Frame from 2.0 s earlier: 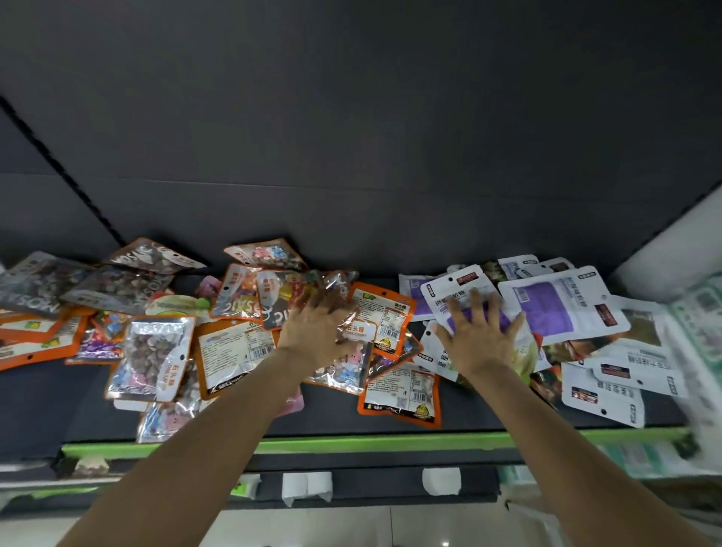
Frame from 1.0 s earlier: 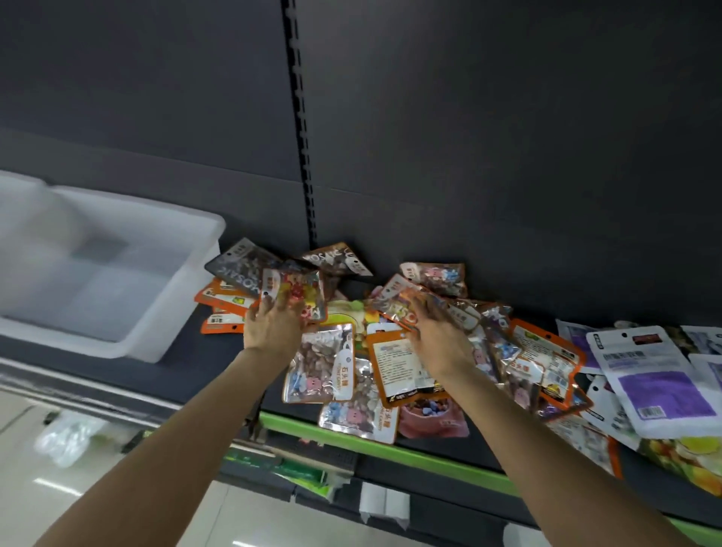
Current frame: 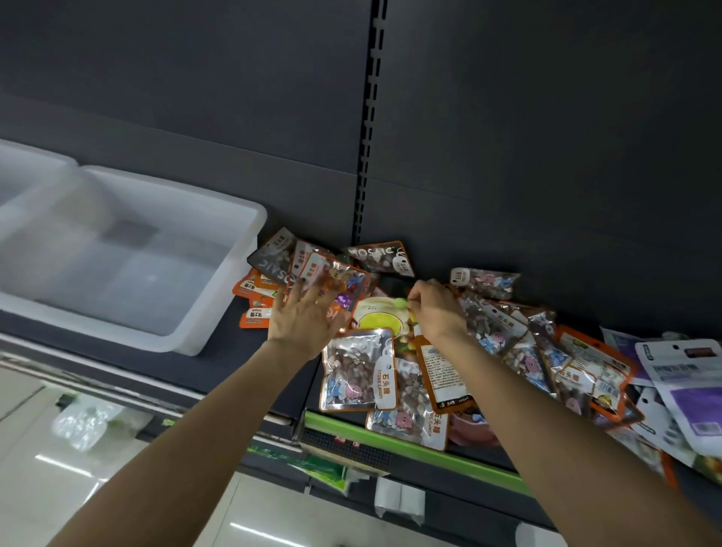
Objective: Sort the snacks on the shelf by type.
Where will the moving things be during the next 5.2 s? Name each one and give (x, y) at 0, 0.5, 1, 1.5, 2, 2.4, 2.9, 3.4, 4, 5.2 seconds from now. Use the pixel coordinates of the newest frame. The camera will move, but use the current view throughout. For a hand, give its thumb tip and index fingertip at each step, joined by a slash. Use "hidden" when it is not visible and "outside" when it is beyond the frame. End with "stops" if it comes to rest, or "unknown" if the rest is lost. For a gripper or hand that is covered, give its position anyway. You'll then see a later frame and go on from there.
white pouch with green cup picture: (384, 318) (477, 298) (486, 320) (506, 325) (516, 326) (598, 349) outside outside stops
white pouch with olive window: hidden hidden hidden (466, 342) (472, 351) (531, 347) (684, 372) (683, 393) (713, 400) (713, 400)
white pouch with purple window: (690, 392) (690, 392) (690, 392) (690, 392) (690, 392) (690, 392) (690, 392) (706, 436) (693, 424) hidden
clear pouch of pebble candy: (359, 370) (359, 370) (359, 370) (359, 370) (359, 370) (359, 370) (359, 370) (359, 370) (373, 380) (235, 349)
clear pouch of pebble candy: (411, 411) (411, 411) (411, 411) (411, 411) (411, 411) (411, 411) (411, 411) (411, 411) (411, 411) (376, 362)
orange-edged pouch with white label: (446, 378) (446, 378) (446, 378) (446, 378) (446, 378) (446, 378) (446, 378) (446, 378) (450, 376) (372, 391)
clear pouch of colourful candy: (342, 286) (336, 282) (356, 290) stops
left hand: (346, 308)/(339, 278) (403, 318)/(392, 290) (397, 303)/(412, 294) (497, 367)/(514, 365) (479, 388)/(488, 329) (553, 387)/(560, 324) outside (658, 394)/(654, 353) (387, 396)/(383, 328) (343, 332)/(335, 302)
right hand: (411, 297)/(410, 298) (525, 333)/(536, 322) (489, 346)/(495, 318) (543, 323)/(536, 334) (549, 350)/(553, 345) (658, 367)/(645, 351) outside outside (428, 382)/(442, 333) (383, 320)/(387, 321)

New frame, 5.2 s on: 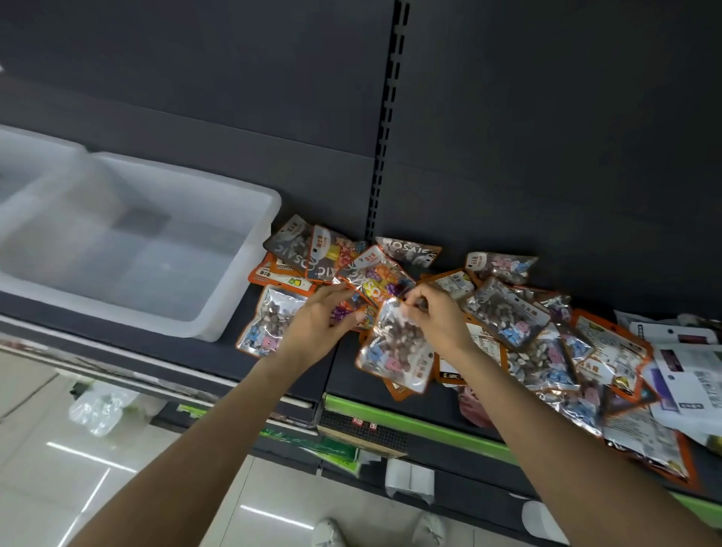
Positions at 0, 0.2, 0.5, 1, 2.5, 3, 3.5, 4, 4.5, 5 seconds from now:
white pouch with olive window: outside outside outside outside outside outside outside outside outside (720, 389)
white pouch with purple window: hidden hidden hidden hidden (461, 355) (521, 357) (573, 312) outside outside outside
white pouch with olive window: hidden hidden hidden hidden hidden (453, 352) (462, 302) (631, 278) outside outside
white pouch with green window: hidden hidden hidden hidden (411, 324) (424, 334) (434, 340) stops
clear pouch of pebble candy: (397, 345) (365, 321) (311, 322) hidden (267, 340) (267, 340) (267, 340) (267, 340) hidden hidden
orange-edged pouch with white label: (404, 381) (404, 381) (396, 358) (342, 322) (293, 310) stops
orange-edged pouch with white label: (479, 350) (479, 350) (479, 350) (479, 350) (354, 344) (350, 337) stops
left hand: (363, 315)/(353, 286) (351, 310)/(346, 296) (320, 303)/(314, 257) (328, 287)/(326, 257) (371, 344)/(376, 289) (429, 354)/(428, 305) (451, 280)/(451, 285) (660, 258)/(649, 261) outside outside
right hand: (402, 304)/(407, 305) (385, 291)/(389, 289) (398, 325)/(397, 301) (366, 290)/(362, 278) (443, 316)/(439, 314) (504, 322)/(507, 322) (546, 285)/(541, 288) outside outside outside

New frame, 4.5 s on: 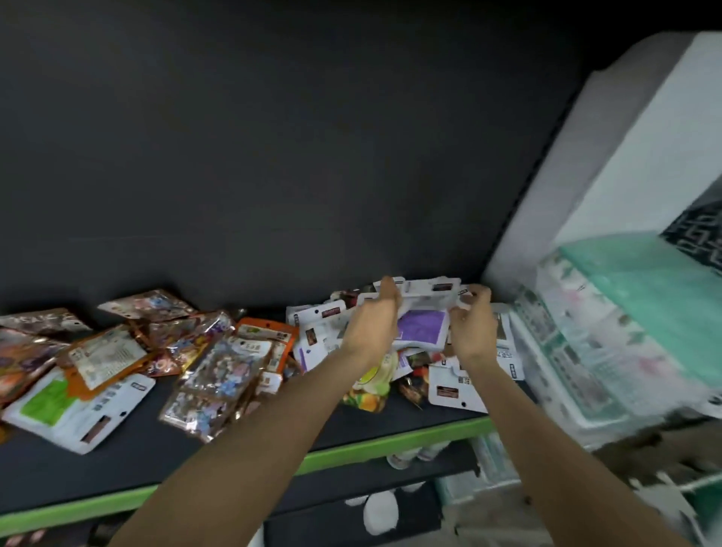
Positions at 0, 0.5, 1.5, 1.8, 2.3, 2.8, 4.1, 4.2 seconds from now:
white pouch with olive window: (338, 336) (346, 345) (319, 347) stops
white pouch with purple window: (424, 316) (399, 336) (440, 330) stops
white pouch with green window: (77, 404) (77, 404) (77, 404) (77, 404) (77, 404) (77, 404) (244, 346) (296, 332)
orange-edged pouch with white label: hidden hidden (9, 349) outside outside outside stops
orange-edged pouch with white label: hidden hidden hidden hidden (47, 342) outside outside outside
orange-edged pouch with white label: hidden hidden (82, 356) (72, 356) (45, 365) (74, 357) stops
clear pouch of pebble candy: hidden hidden hidden hidden hidden hidden (136, 422) (156, 429)
left hand: (383, 314)/(384, 298) (327, 339)/(332, 313) outside outside outside outside (168, 360)/(168, 321) (213, 369)/(213, 323)
right hand: (456, 306)/(462, 291) (407, 315)/(408, 309) (104, 364)/(127, 331) (63, 398)/(82, 347) (47, 355)/(69, 352) (71, 379)/(82, 346) (253, 316)/(261, 321) (307, 311)/(313, 317)

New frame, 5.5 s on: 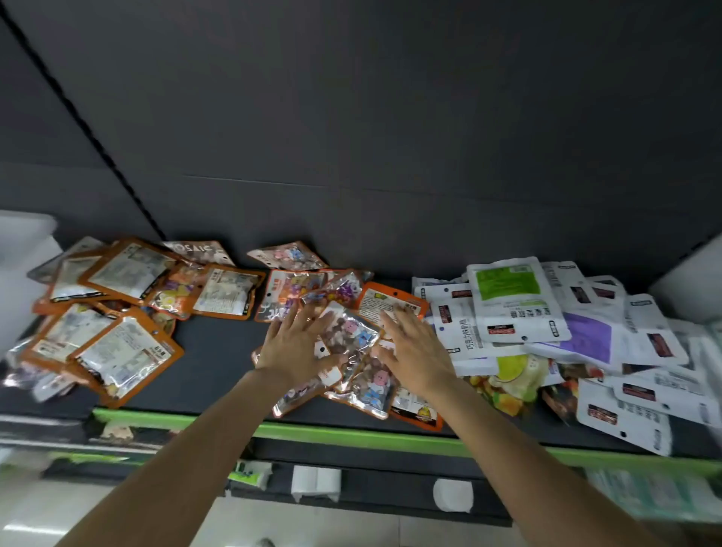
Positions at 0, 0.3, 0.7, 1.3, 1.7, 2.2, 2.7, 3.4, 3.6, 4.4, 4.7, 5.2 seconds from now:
white pouch with green window: (516, 300) (516, 300) (516, 300) (516, 300) (516, 300) (516, 300) (516, 300) (460, 303) (475, 302) (400, 312) stops
bright orange pouch with white label: (391, 307) (391, 307) (391, 307) (391, 307) (391, 307) (391, 307) (356, 318) (294, 311) (294, 311) (236, 319) (218, 311) (232, 326)
orange-edged pouch with white label: (227, 292) (227, 292) (224, 287) (208, 284) (206, 280) (206, 280) (206, 280) (206, 280) (206, 280) hidden hidden hidden
clear pouch of fruit-shaped candy: hidden hidden hidden hidden hidden hidden hidden (381, 338) (385, 338) (307, 314) (283, 302) (290, 295)
bright orange pouch with white label: (415, 407) (415, 407) (415, 407) (415, 407) (415, 407) (415, 407) (415, 407) (415, 407) (415, 407) (319, 367) (281, 359) (284, 360)
clear pouch of pebble candy: (299, 381) (277, 368) (206, 380) (206, 380) (206, 380) (206, 380) (206, 380) (206, 380) (206, 380) hidden hidden hidden
left hand: (344, 352)/(331, 304) (288, 373)/(285, 321) (237, 322)/(241, 290) (234, 353)/(237, 288) (248, 291)/(237, 251) (216, 293)/(230, 280) (277, 353)/(291, 306) (385, 382)/(389, 324) (398, 396)/(403, 329) (276, 392)/(273, 317) (230, 352)/(251, 302) (189, 255)/(189, 220)
right hand: (373, 343)/(382, 304) (313, 336)/(328, 298) (292, 315)/(303, 283) (292, 310)/(323, 285) (304, 298)/(323, 270) (314, 322)/(334, 291) (331, 344)/(359, 307) (429, 339)/(445, 315) (450, 344)/(465, 311) (327, 365)/(346, 323) (297, 336)/(314, 326) (234, 314)/(256, 281)

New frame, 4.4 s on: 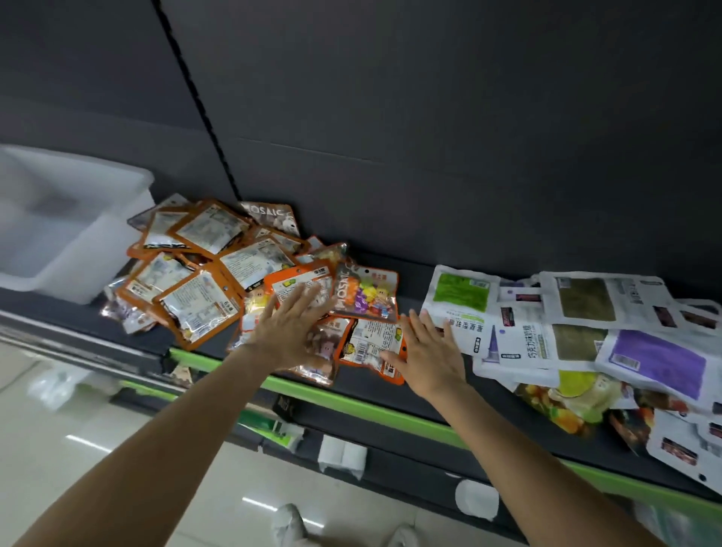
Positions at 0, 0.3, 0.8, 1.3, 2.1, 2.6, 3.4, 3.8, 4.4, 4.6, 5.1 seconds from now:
white pouch with olive window: (558, 344) (558, 344) (558, 344) (558, 344) (558, 344) (558, 344) (558, 344) (558, 344) (529, 339) (534, 360) (508, 343)
white pouch with purple window: (663, 363) (663, 363) (663, 363) (663, 363) (663, 363) (663, 363) (663, 363) (663, 363) (658, 366) (637, 367) (563, 348)
white pouch with olive window: (604, 301) (604, 301) (604, 301) (604, 301) (604, 301) (604, 301) (604, 301) (604, 301) (587, 298) (564, 314) (520, 300)
white pouch with green window: (460, 305) (460, 305) (460, 305) (460, 305) (460, 305) (460, 305) (460, 305) (460, 305) (465, 298) (489, 305) (479, 307)
bright orange pouch with white label: (300, 288) (284, 278) (294, 295) (289, 300) (277, 295) hidden hidden (288, 301) stops
orange-edged pouch with white label: (165, 229) (165, 229) (165, 229) (165, 229) (165, 229) (159, 220) (191, 233) (191, 233) hidden hidden hidden
clear pouch of fruit-shaped candy: (367, 293) (346, 278) (353, 273) (336, 275) (323, 270) (322, 276) (322, 276) (332, 279) (342, 282) stops
bright orange pouch with white label: (373, 346) (336, 332) stops
left hand: (330, 363)/(334, 291) (291, 317)/(315, 274) (263, 222)/(267, 188) (247, 284)/(259, 272) (228, 253)/(229, 231) (191, 228)/(187, 216) (211, 274)/(206, 229) (284, 253)/(296, 236) (514, 341)/(488, 289) (541, 383)/(523, 296) (505, 341)/(498, 295)
right hand: (382, 346)/(403, 308) (356, 313)/(371, 306) (298, 283)/(320, 255) (299, 281)/(320, 253) (277, 286)/(294, 255) (216, 265)/(238, 234) (217, 290)/(235, 240) (334, 285)/(337, 263) (532, 340)/(569, 309) (554, 359)/(558, 317) (553, 335)/(578, 296)

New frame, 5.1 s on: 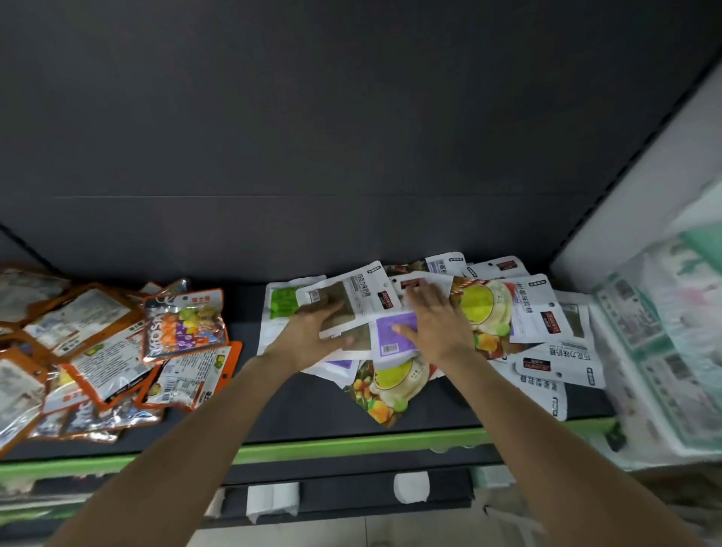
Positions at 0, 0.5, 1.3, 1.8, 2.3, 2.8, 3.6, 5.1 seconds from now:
white pouch with green cup picture: (505, 311) (505, 311) (531, 300) (502, 311) (465, 292) (441, 282) (435, 284) (435, 284)
white pouch with olive window: (350, 341) (351, 336) (352, 330) (324, 340) stops
white pouch with purple window: (399, 330) (405, 332) (408, 294) (426, 305) (368, 317) stops
white pouch with olive window: (347, 298) (368, 303) (359, 291) (380, 293) (330, 299) stops
white pouch with purple window: hidden hidden (416, 334) (430, 340) hidden hidden hidden (391, 256)
white pouch with mixed berry picture: hidden hidden hidden hidden (524, 320) (510, 315) (513, 326) (480, 271)
left hand: (352, 339)/(342, 296) (410, 395)/(382, 311) (354, 332)/(371, 295) (436, 364)/(404, 291) (503, 359)/(502, 307) (471, 352)/(488, 292) (462, 323)/(469, 297) (371, 196)/(375, 201)
right hand: (393, 320)/(408, 279) (417, 354)/(401, 309) (426, 291)/(418, 280) (477, 367)/(501, 306) (525, 349)/(562, 316) (515, 350)/(543, 311) (559, 346)/(546, 334) (487, 216)/(484, 222)

